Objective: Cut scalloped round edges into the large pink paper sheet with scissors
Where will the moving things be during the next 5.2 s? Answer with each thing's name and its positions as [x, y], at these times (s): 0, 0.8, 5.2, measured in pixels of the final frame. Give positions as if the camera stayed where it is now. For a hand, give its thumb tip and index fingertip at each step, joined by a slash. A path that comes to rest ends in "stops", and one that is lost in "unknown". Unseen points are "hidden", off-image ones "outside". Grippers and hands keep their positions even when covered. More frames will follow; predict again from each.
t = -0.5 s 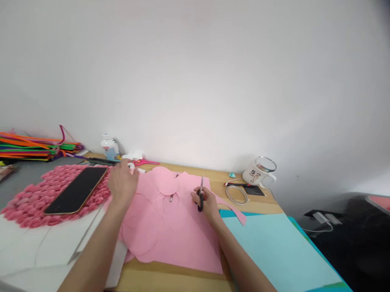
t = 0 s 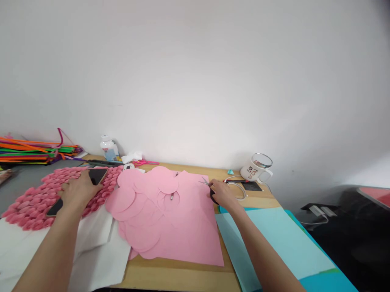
black-handled scissors: [211, 191] [211, 184] [201, 191]
pink paper sheet with curved cutouts: [192, 195] [191, 192] [172, 167]
left hand: [105, 180]/[88, 172] [166, 188]/[167, 179] [189, 183]/[185, 189]
right hand: [211, 195]/[209, 187] [211, 188]/[208, 183] [191, 190]/[195, 189]

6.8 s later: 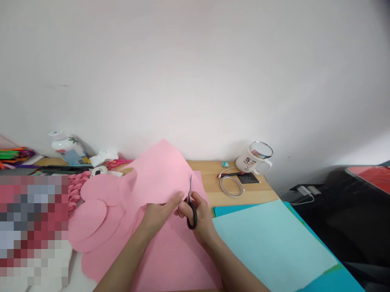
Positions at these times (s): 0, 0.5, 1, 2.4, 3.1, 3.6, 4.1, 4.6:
left hand: [180, 193]/[180, 206] [180, 194]/[180, 202] [179, 194]/[177, 207] [179, 194]/[179, 198] [178, 193]/[181, 197] [178, 193]/[177, 186] [178, 193]/[176, 180] [180, 192]/[181, 182]

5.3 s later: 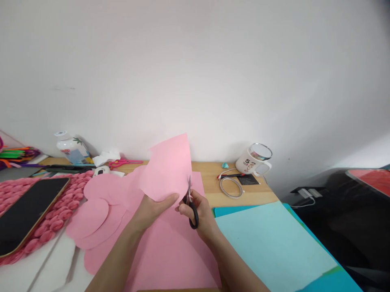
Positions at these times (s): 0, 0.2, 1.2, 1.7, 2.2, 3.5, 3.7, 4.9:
left hand: [179, 191]/[175, 177] [179, 193]/[175, 178] [175, 193]/[180, 185] [189, 205]/[189, 199] [182, 189]/[180, 198] [183, 190]/[182, 205] [182, 190]/[182, 208] [181, 190]/[180, 203]
right hand: [178, 207]/[181, 201] [178, 207]/[182, 201] [179, 203]/[183, 205] [181, 198]/[185, 208] [175, 205]/[177, 207] [177, 207]/[180, 205] stops

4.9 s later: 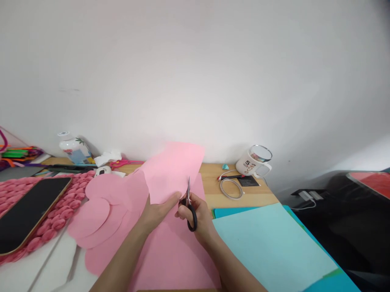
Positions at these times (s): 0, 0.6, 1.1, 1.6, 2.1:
left hand: [181, 191]/[180, 204] [178, 190]/[177, 199] [178, 191]/[174, 189] [178, 190]/[175, 195] [175, 190]/[174, 193]

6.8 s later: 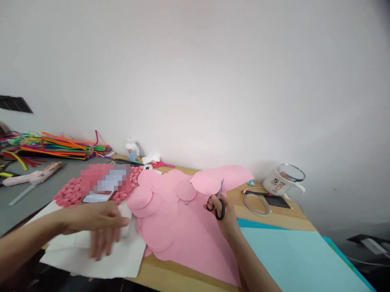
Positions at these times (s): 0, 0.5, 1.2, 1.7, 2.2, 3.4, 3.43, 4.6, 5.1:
pink paper sheet with curved cutouts: [221, 179] [219, 175] [208, 171] [216, 172] [214, 171] stops
left hand: [134, 219]/[118, 243] [193, 180]/[203, 183] [206, 181]/[200, 168] [206, 182]/[206, 182] [206, 185]/[204, 189] [205, 184]/[201, 190] stops
right hand: [210, 195]/[215, 204] [209, 198]/[213, 204] [209, 195]/[208, 199] [206, 196]/[209, 200] [207, 195]/[208, 200] [205, 198]/[206, 199] [205, 198]/[206, 199] [205, 196]/[207, 201] [206, 197]/[208, 202]

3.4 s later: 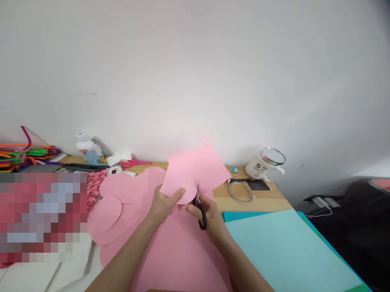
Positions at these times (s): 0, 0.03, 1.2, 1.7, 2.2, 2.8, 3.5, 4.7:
left hand: [187, 189]/[183, 197] [187, 189]/[183, 197] [186, 189]/[183, 196] [184, 188]/[181, 194] [188, 190]/[184, 198] [189, 193]/[185, 201] [187, 191]/[184, 193] [188, 194]/[189, 192]

